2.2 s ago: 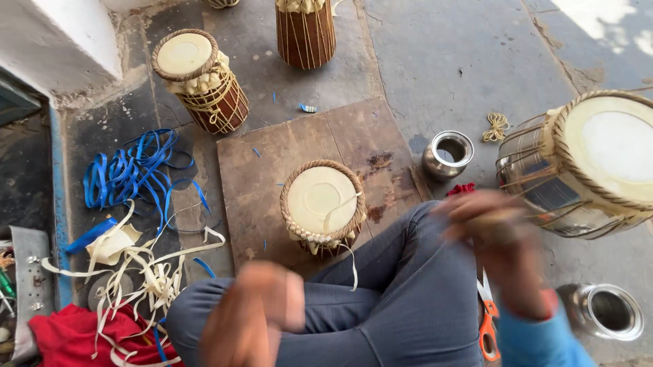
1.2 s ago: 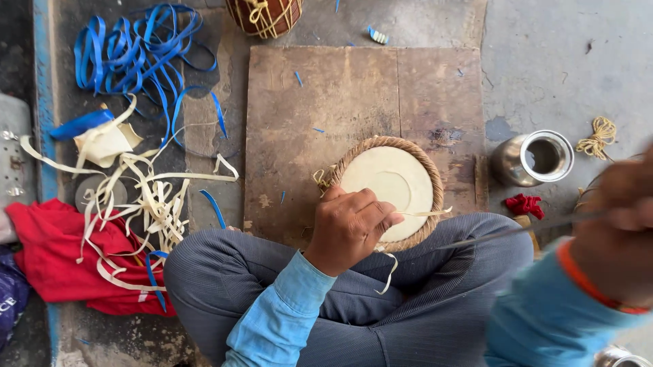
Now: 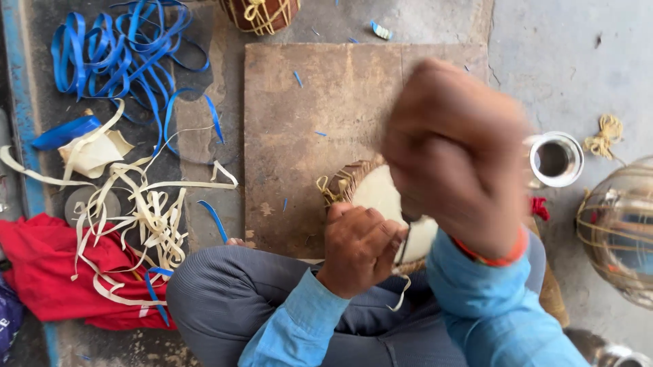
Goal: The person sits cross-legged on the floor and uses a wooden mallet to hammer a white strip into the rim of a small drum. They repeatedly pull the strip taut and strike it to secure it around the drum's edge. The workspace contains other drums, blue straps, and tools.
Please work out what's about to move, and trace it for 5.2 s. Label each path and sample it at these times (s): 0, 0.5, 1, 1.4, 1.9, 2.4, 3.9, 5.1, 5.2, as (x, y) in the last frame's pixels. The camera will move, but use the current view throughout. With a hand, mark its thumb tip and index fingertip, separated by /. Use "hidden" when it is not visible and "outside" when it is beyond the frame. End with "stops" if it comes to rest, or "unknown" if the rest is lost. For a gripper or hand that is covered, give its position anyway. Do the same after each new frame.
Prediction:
small drum with braided rim: (386, 204) (396, 220) (416, 244) (432, 266) (420, 258) (420, 258) (420, 258) (405, 237) (407, 226)
wooden-handled awl: (413, 207) (459, 239) (456, 227) (456, 227) (456, 227) (456, 227) (423, 158) (456, 196) (459, 186)
white rawhide strip: (404, 291) (404, 291) (394, 282) (381, 273) (383, 268) (380, 295) (369, 262) (395, 273) (397, 272)
left hand: (407, 230)/(399, 229) (412, 232)/(403, 233) (415, 244)/(399, 243) (417, 260)/(405, 251) (380, 283)/(393, 286) (400, 307)/(402, 289) (377, 254)/(377, 246) (398, 255)/(421, 258) (398, 252)/(421, 254)
right hand: (406, 166)/(401, 178) (434, 106)/(422, 127) (397, 309)/(398, 307) (375, 296)/(369, 299) (392, 304)/(387, 313) (407, 327)/(400, 321) (417, 173)/(495, 125) (504, 207)/(495, 114) (515, 190)/(497, 96)

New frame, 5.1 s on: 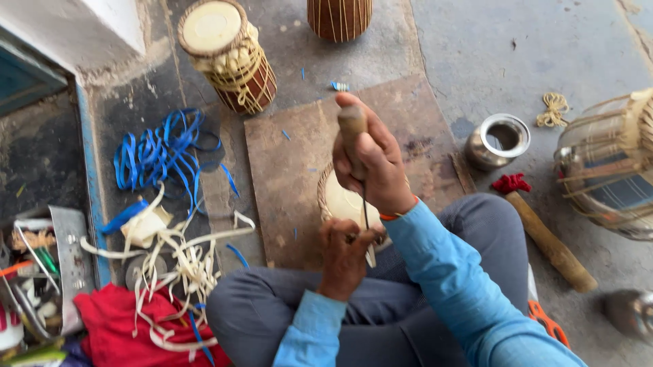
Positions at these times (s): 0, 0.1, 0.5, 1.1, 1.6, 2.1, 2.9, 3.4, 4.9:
small drum with braided rim: (347, 202) (346, 193) (363, 193) (370, 203) (363, 200) (359, 197) (360, 192) (360, 196) (365, 210)
wooden-handled awl: (356, 153) (355, 145) (355, 243) (356, 347) (356, 306) (356, 306) (356, 306) (356, 306) (491, 245)
white rawhide strip: (370, 255) (371, 252) (372, 252) (382, 251) (380, 249) (386, 235) (407, 238) (398, 225) (377, 218)
white rawhide strip: hidden hidden (373, 207) (376, 202) (378, 201) (378, 204) (370, 194) (383, 194) (383, 190)
left hand: (368, 239)/(380, 230) (366, 235)/(379, 227) (367, 237)/(380, 230) (375, 243)/(371, 232) (374, 239)/(366, 230) (379, 244)/(371, 234) (386, 241)/(373, 232) (392, 242)/(377, 234) (383, 242)/(370, 230)
right hand: (358, 135)/(345, 93) (359, 123)/(342, 84) (434, 134)/(385, 85) (360, 365)/(332, 343) (374, 240)/(380, 231) (407, 220)/(399, 205) (376, 224)/(375, 220) (441, 197)/(431, 209) (492, 258)/(495, 223)

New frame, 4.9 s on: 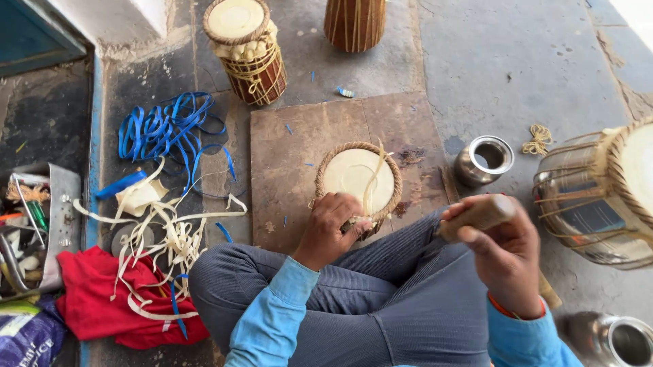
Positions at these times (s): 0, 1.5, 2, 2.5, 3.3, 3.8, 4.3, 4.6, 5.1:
small drum with braided rim: (358, 183) (346, 169) (347, 176) (344, 177) (350, 177) (353, 178) stops
wooden-handled awl: (467, 222) (442, 168) (427, 210) (411, 210) (503, 265) (494, 251) (508, 246) (518, 262) (485, 302)
white rawhide strip: (367, 199) (393, 188) (392, 187) (381, 180) stops
white rawhide strip: (375, 173) (394, 178) (392, 175) (383, 171) (367, 164) (366, 162) stops
left hand: (370, 221)/(359, 210) (380, 200)/(366, 199) (378, 198)/(367, 199) (370, 193)/(364, 191) (366, 189)/(360, 185) stops
right hand: (467, 232)/(472, 205) (493, 148)/(471, 155) (446, 226)/(426, 218) (424, 226)/(440, 203) (520, 289)/(484, 254) (507, 277)/(469, 245) (521, 259)/(490, 241) (539, 285)/(503, 258) (496, 322)/(480, 287)

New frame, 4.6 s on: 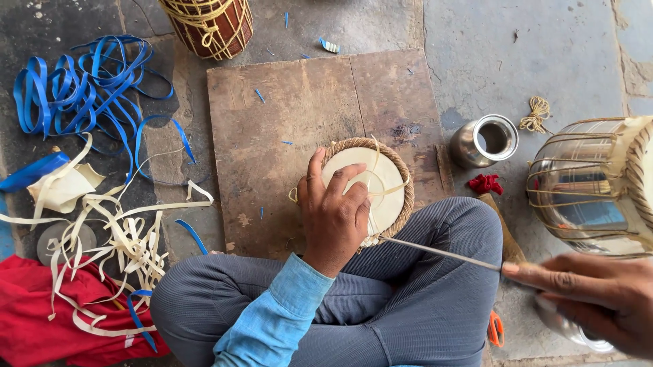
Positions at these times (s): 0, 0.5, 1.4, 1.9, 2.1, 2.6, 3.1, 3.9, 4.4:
small drum with braided rim: (365, 187) (369, 190) (370, 199) (370, 204) (370, 204) (370, 204) (366, 192) (367, 194) (348, 185)
wooden-handled awl: (531, 277) (487, 311) (415, 336) (420, 341) (420, 341) (420, 341) (410, 327) (403, 319) (455, 355)
white rawhide strip: (390, 191) (390, 189) (398, 225) (402, 244) (398, 250) (401, 240) (349, 198) (360, 207) (339, 199)
white rawhide strip: (375, 159) (382, 161) (382, 216) (383, 248) (379, 253) (380, 245) (385, 178) stops
left hand: (368, 196)/(363, 194) (368, 194)/(363, 191) (375, 199)/(370, 201) (385, 266)/(384, 257) (397, 278)/(394, 273) (388, 254)/(377, 259) (346, 209)/(332, 216) (369, 223)/(360, 220) (342, 216)/(338, 215)
right hand: (549, 303)/(513, 269) (496, 330)/(482, 294) (427, 323)/(407, 302) (408, 278)/(403, 277) (406, 282)/(401, 280) (402, 256)/(402, 257) (386, 328)/(380, 286) (381, 316)/(376, 284) (448, 352)/(434, 321)

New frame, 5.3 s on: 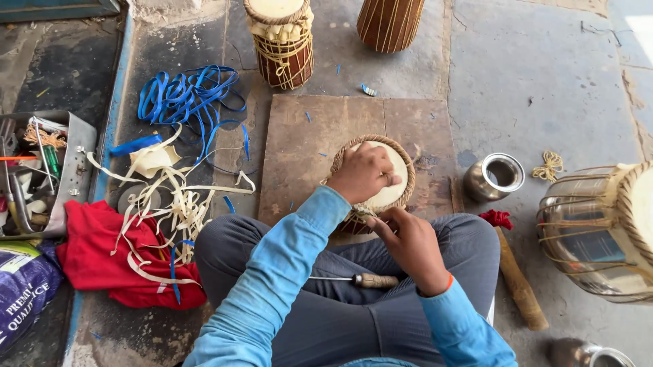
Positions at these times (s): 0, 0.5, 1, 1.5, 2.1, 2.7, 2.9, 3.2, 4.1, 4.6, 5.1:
small drum with braided rim: (374, 175) (382, 182) (384, 193) (388, 210) (387, 209) (387, 209) (390, 207) (392, 210) (378, 177) (382, 173) (383, 172)
wooden-handled awl: (367, 280) (367, 280) (367, 280) (367, 280) (367, 280) (367, 280) (367, 280) (367, 280) (392, 275) (557, 210) (468, 158)
white rawhide strip: (367, 216) (380, 225) (391, 252) (384, 258) (369, 220) stops
white rawhide strip: hidden hidden hidden (398, 255) (397, 244) (396, 234) (393, 233) (396, 241) (393, 157) stops
left hand: (399, 181)/(387, 174) (402, 168)/(396, 163) (409, 185)/(399, 181) (418, 202)/(406, 197) (415, 203)/(403, 197) (417, 201)/(403, 196) (418, 202)/(405, 197) (421, 205)/(406, 200) (396, 176)/(383, 155) (392, 224)/(387, 195) (394, 225)/(385, 200)
right hand: (371, 222)/(383, 222) (386, 235)/(393, 248) (382, 250)/(371, 240) (402, 262)/(393, 289) (390, 296)/(389, 258) (390, 253)/(377, 259) (398, 245)/(387, 267) (403, 250)/(397, 274) (400, 291)/(399, 268) (598, 205)/(583, 204) (560, 150)/(512, 153)

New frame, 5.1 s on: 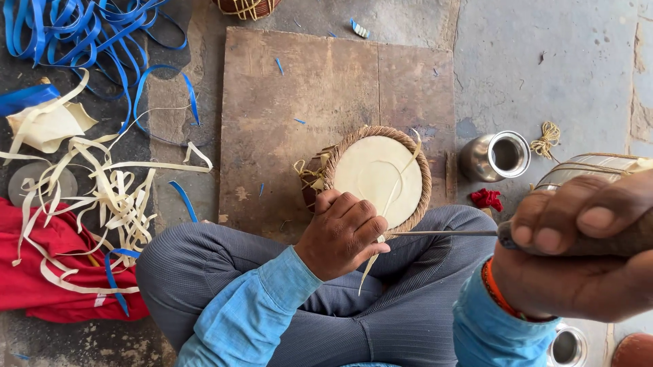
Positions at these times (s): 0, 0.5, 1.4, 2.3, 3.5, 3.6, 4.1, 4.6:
wooden-handled awl: (536, 239) (553, 305) (525, 331) (493, 334) (399, 342) (405, 350) stops
white rawhide strip: (402, 173) (402, 173) (402, 173) (402, 173) (402, 173) (402, 173) (402, 173) (410, 270)
left hand: (388, 254)/(382, 227) (387, 254)/(380, 233) (387, 246)/(380, 228) (389, 249)/(379, 235) (400, 205)/(390, 189) (405, 219)/(400, 211) (393, 199)/(386, 190) (395, 249)/(401, 247)
right hand: outside/(591, 233) (594, 355)/(582, 328) (532, 349)/(509, 299) (498, 360)/(484, 315) (402, 330)/(389, 301) (424, 311)/(402, 290) (463, 231)/(426, 240) (411, 269)/(395, 262)

